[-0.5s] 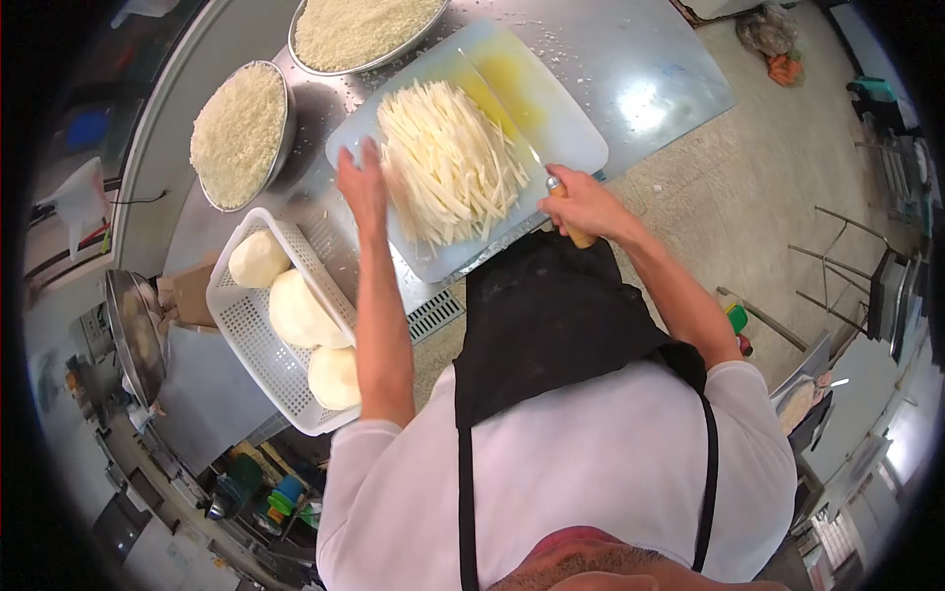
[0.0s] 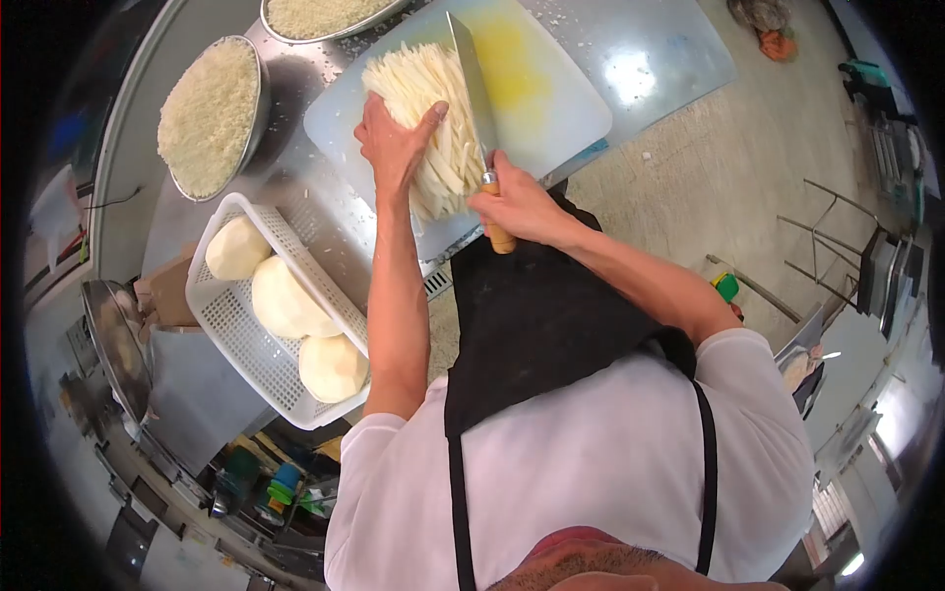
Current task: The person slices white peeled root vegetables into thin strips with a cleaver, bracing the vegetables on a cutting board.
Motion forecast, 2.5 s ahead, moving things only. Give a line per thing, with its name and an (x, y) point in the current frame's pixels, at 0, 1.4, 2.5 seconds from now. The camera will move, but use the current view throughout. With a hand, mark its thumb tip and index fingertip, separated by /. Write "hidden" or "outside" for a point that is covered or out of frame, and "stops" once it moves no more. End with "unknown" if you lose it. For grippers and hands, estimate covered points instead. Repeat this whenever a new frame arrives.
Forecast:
cleaver with wooden handle: (477, 115) (522, 152) (608, 108)
pile of white vegetable strips: (430, 127) (438, 116) (416, 109)
left hand: (449, 109)/(384, 92) (469, 180)/(442, 115) (504, 65)/(494, 60)
right hand: (475, 196)/(484, 176) (489, 229)/(483, 211) (638, 168)/(639, 172)

